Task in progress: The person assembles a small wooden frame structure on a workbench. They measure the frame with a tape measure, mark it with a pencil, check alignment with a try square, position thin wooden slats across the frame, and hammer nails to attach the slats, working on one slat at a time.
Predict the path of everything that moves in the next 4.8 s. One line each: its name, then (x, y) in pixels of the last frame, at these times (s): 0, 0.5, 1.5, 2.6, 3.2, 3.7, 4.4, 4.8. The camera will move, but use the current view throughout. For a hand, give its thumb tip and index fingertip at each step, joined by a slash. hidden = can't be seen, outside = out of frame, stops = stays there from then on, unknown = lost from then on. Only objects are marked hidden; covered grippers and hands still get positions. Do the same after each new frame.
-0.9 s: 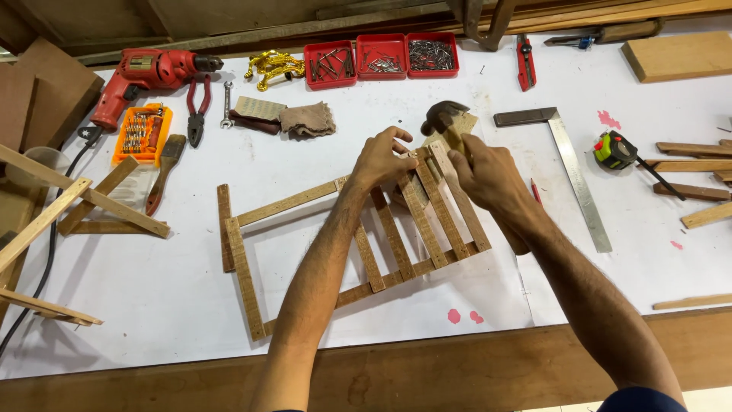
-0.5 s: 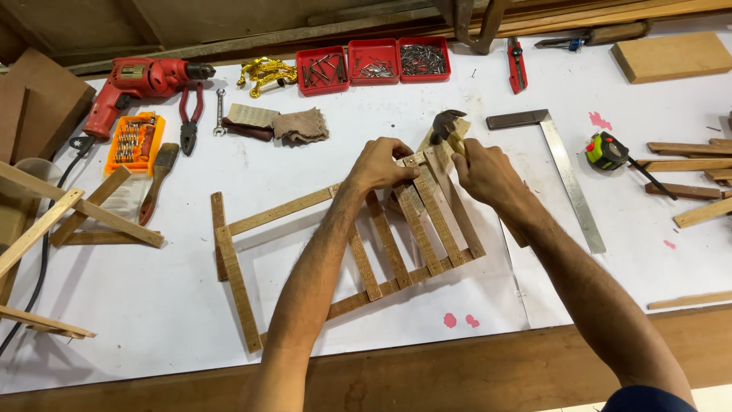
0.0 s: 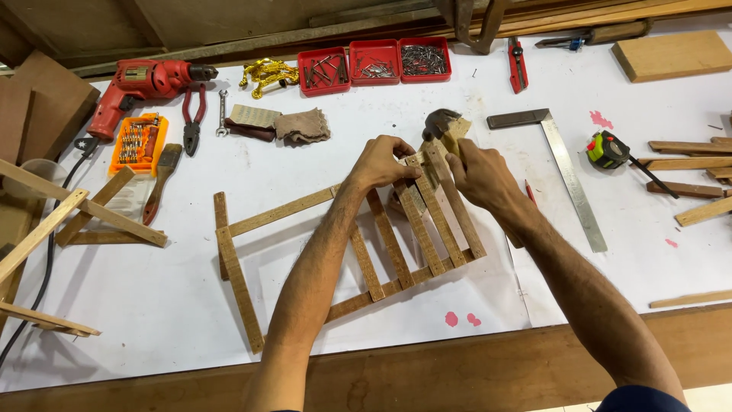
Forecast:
claw hammer with wooden handle: (471, 172) (470, 173) (463, 181) (486, 187) (464, 196) (471, 200) (451, 187) (449, 180)
slatted wooden frame: (351, 246) (344, 245) (345, 246) (340, 253) (313, 259) (298, 238) (330, 217) (330, 222)
pale wooden block with nails: (431, 165) (431, 165) (431, 165) (423, 169) (403, 166) stops
left hand: (420, 175)/(411, 155) (418, 174)/(411, 155) (408, 174)/(403, 159) (403, 176)/(399, 165) (378, 183)/(378, 174) (350, 151)/(346, 144) (343, 123)/(340, 123) (407, 159)/(403, 150)
right hand: (451, 159)/(456, 164) (449, 154)/(454, 156) (440, 169)/(443, 162) (457, 175)/(466, 179) (440, 180)/(449, 188) (447, 173)/(453, 191) (429, 168)/(440, 164) (428, 161)/(440, 157)

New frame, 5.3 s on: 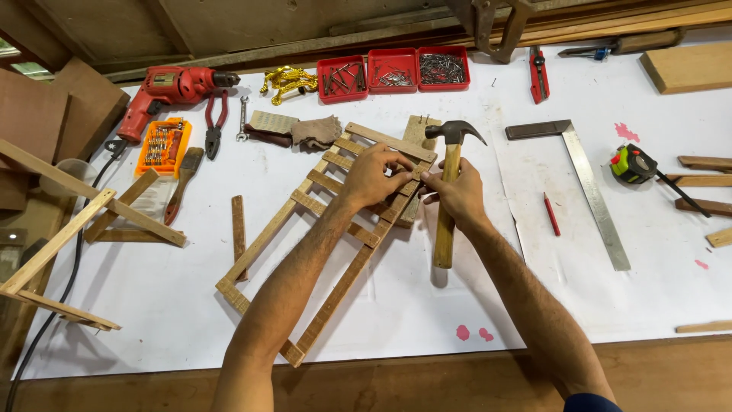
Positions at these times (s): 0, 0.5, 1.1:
claw hammer with wooden handle: (450, 189) (452, 192) (492, 213)
right hand: (427, 172)/(439, 166) (426, 170)/(441, 174) (468, 202)/(479, 195)

